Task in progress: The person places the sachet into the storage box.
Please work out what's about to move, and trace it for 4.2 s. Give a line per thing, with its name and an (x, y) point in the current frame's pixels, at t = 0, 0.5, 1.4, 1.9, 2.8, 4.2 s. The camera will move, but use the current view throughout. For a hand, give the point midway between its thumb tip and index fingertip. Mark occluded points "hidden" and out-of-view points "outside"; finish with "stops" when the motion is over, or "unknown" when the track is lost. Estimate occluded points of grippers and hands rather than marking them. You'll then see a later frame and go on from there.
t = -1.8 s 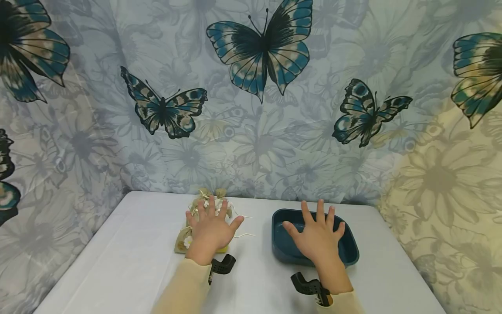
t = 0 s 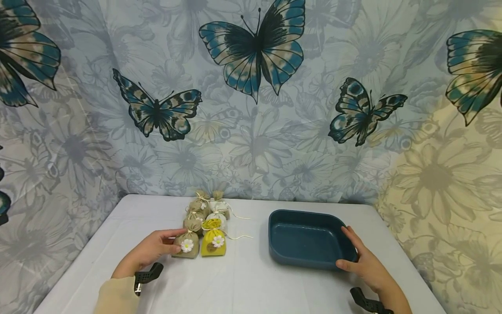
beige burlap sachet with white flower: (186, 244) (186, 245) (187, 247) (188, 247) (211, 221) (282, 218)
left hand: (190, 241) (191, 243) (193, 249) (194, 249) (215, 220) (290, 217)

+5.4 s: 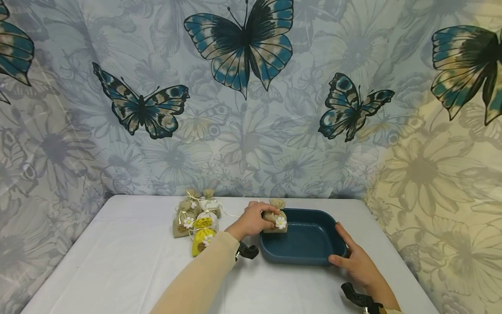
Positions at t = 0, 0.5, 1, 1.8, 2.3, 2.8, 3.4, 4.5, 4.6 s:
left hand: (284, 221) (284, 226) (282, 222) (262, 205) (226, 207) (206, 220) (201, 230) (210, 240) (211, 241)

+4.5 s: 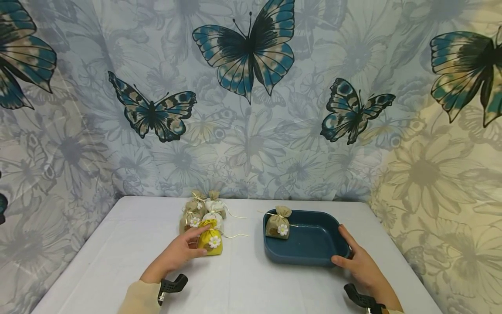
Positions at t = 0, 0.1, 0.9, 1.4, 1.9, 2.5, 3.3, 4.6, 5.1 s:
yellow sachet with white flower: (210, 240) (210, 241) (210, 242) (211, 243) (214, 246) (217, 245) (242, 228) (287, 230) (284, 236)
left hand: (215, 239) (217, 240) (219, 246) (220, 247) (221, 247) (223, 244) (249, 229) (295, 231) (292, 239)

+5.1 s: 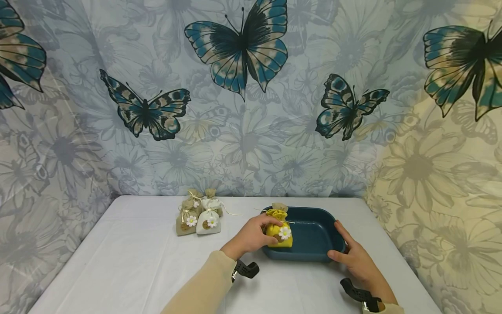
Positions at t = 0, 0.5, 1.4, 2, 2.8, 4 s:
left hand: (288, 235) (287, 241) (279, 233) (264, 225) (228, 214) (215, 217)

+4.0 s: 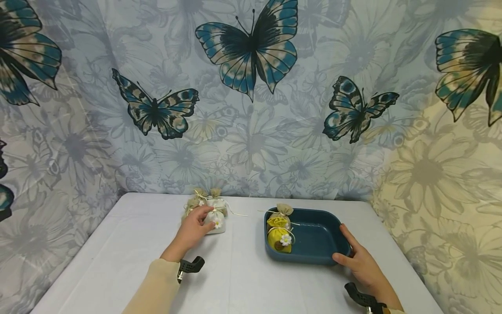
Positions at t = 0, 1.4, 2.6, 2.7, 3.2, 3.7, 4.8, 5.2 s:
white sachet with white flower: (215, 220) (215, 225) (218, 229) (218, 229) (219, 229) (219, 231) (224, 234) (232, 224)
left hand: (221, 217) (224, 227) (227, 233) (227, 233) (226, 234) (226, 236) (232, 235) (242, 225)

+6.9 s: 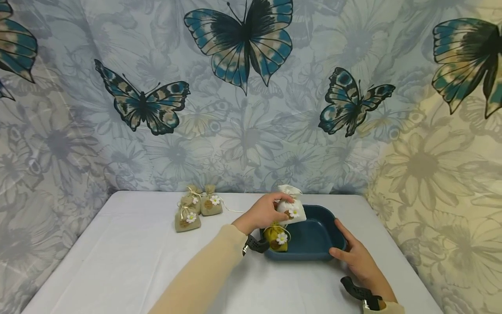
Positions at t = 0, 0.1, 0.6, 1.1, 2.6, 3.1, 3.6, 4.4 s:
white sachet with white flower: (292, 209) (293, 210) (295, 213) (298, 213) (297, 221) stops
left hand: (299, 211) (301, 211) (303, 216) (306, 216) (295, 212) (271, 211) (233, 219) (190, 212)

